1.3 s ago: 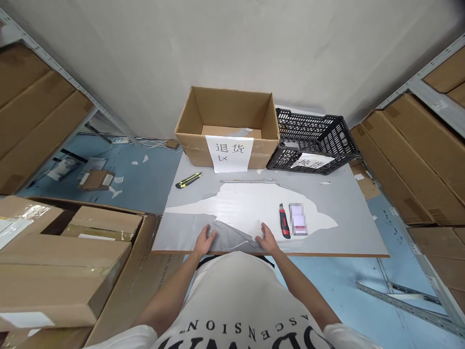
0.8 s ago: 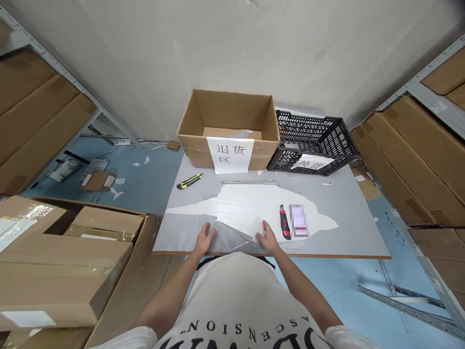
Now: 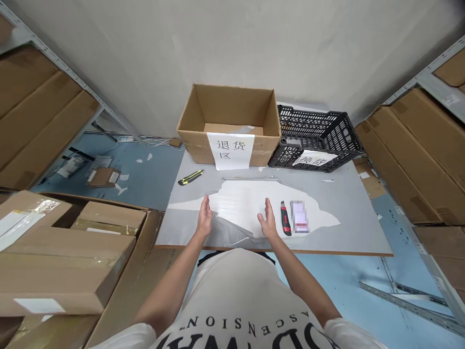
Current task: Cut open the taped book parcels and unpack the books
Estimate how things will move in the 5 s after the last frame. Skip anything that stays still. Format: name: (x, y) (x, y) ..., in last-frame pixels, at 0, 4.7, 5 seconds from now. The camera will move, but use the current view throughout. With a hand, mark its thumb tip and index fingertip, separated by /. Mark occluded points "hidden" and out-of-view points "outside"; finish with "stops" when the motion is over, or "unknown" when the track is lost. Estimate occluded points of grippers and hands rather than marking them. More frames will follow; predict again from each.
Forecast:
taped cardboard parcel: (65, 267) (227, 201) (226, 200)
right hand: (259, 214)/(268, 199) (265, 199)/(261, 191) (263, 200)/(261, 191)

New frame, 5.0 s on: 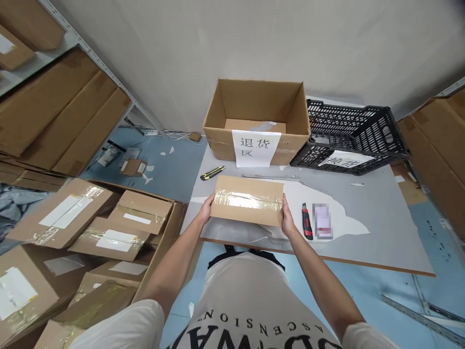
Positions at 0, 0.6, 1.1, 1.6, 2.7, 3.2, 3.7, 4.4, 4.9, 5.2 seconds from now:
left hand: (215, 194)/(222, 192) (216, 220)/(219, 214) (217, 193)/(221, 195) (222, 194)/(223, 192) (218, 209)/(220, 205) (218, 194)/(218, 199) (212, 199)/(216, 194) (217, 218)/(220, 214) (215, 191)/(216, 191) (219, 191)/(221, 192)
right hand: (287, 204)/(283, 194) (271, 229)/(273, 218) (282, 200)/(280, 200) (276, 194)/(277, 201) (275, 214)/(275, 211) (278, 198)/(283, 211) (283, 202)/(281, 202) (274, 225)/(276, 213) (282, 198)/(281, 204) (278, 195)/(279, 205)

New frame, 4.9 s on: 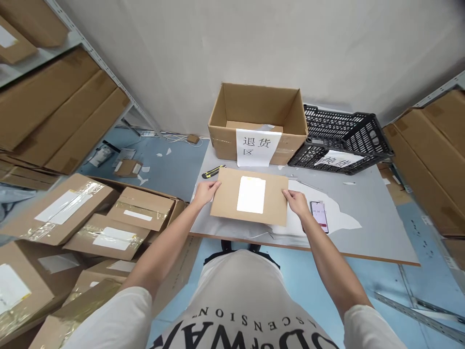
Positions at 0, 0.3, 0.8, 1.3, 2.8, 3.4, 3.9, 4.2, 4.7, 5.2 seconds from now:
red and black utility knife: (304, 209) (304, 209) (304, 209) (304, 209) (307, 208) (320, 196) (220, 171) (198, 173) (206, 169) (216, 169)
left hand: (220, 185)/(220, 186) (223, 187)/(224, 189) (219, 201)/(220, 195) (220, 212)/(221, 209) (223, 194)/(213, 182) (229, 200)/(229, 193) (232, 209)/(230, 196) stops
right hand: (283, 192)/(282, 199) (279, 191)/(279, 200) (284, 205)/(282, 198) (274, 219)/(274, 214) (299, 221)/(305, 217) (311, 208)/(314, 199) (249, 191)/(238, 183) (242, 190)/(230, 183) (243, 187)/(232, 184) (251, 186)/(241, 186)

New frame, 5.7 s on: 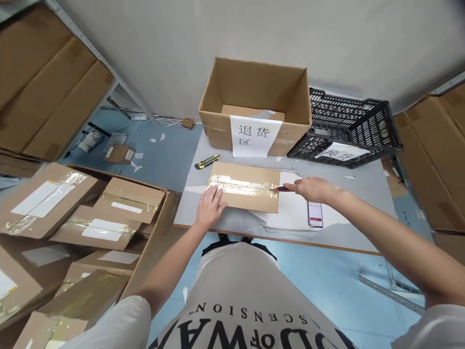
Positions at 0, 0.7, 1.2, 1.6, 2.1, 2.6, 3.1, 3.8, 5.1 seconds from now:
red and black utility knife: (288, 189) (306, 195) (294, 204) (295, 206) (296, 209) (295, 219) (294, 237) (289, 189) (283, 206)
left hand: (226, 203)/(223, 190) (226, 204)/(223, 191) (233, 207)/(225, 187) (235, 209)/(225, 185) stops
right hand: (302, 191)/(285, 187) (318, 202)/(306, 191) (299, 208)/(295, 197) (298, 208)/(293, 199) (300, 211)/(296, 201) (299, 222)/(294, 210) (299, 240)/(292, 227) (287, 201)/(295, 185) (282, 211)/(281, 207)

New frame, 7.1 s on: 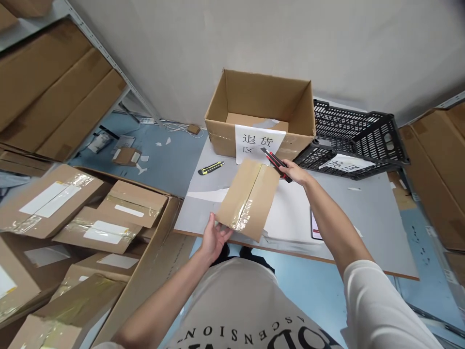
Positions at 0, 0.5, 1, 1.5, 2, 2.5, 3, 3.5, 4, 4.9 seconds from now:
taped cardboard parcel: (248, 200) (245, 197) (239, 200) (241, 199) (240, 199) (240, 199) (240, 202) (242, 203) (242, 204) (242, 207)
red and black utility knife: (277, 164) (293, 213) (282, 231) (292, 225) (293, 223) (293, 226) (291, 238) (289, 250) (293, 261) hidden
left hand: (214, 213)/(223, 211) (213, 169)/(216, 172) unknown
right hand: (277, 168)/(277, 166) (290, 216)/(289, 210) (280, 234)/(278, 226) (290, 228)/(288, 222) (292, 226)/(289, 221) (293, 227)/(288, 224) (291, 240)/(285, 236) (290, 252)/(285, 247) (296, 266)/(291, 259) unknown

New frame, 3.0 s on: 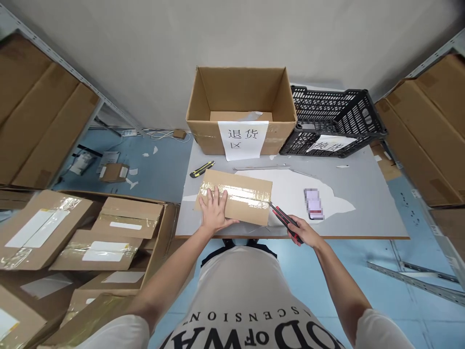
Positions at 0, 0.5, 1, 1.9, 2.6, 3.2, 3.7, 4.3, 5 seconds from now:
red and black utility knife: (286, 221) (287, 233) (292, 242) hidden (282, 200) (279, 198) (276, 206) stops
left hand: (238, 219)/(226, 191) (238, 221)/(227, 192) (237, 221)/(226, 192) (223, 220)/(213, 200) (227, 217)/(213, 202) (238, 221)/(227, 201) (241, 225)/(234, 202) unknown
right hand: (287, 224)/(282, 221) (289, 234)/(284, 231) (296, 246)/(291, 241) unknown

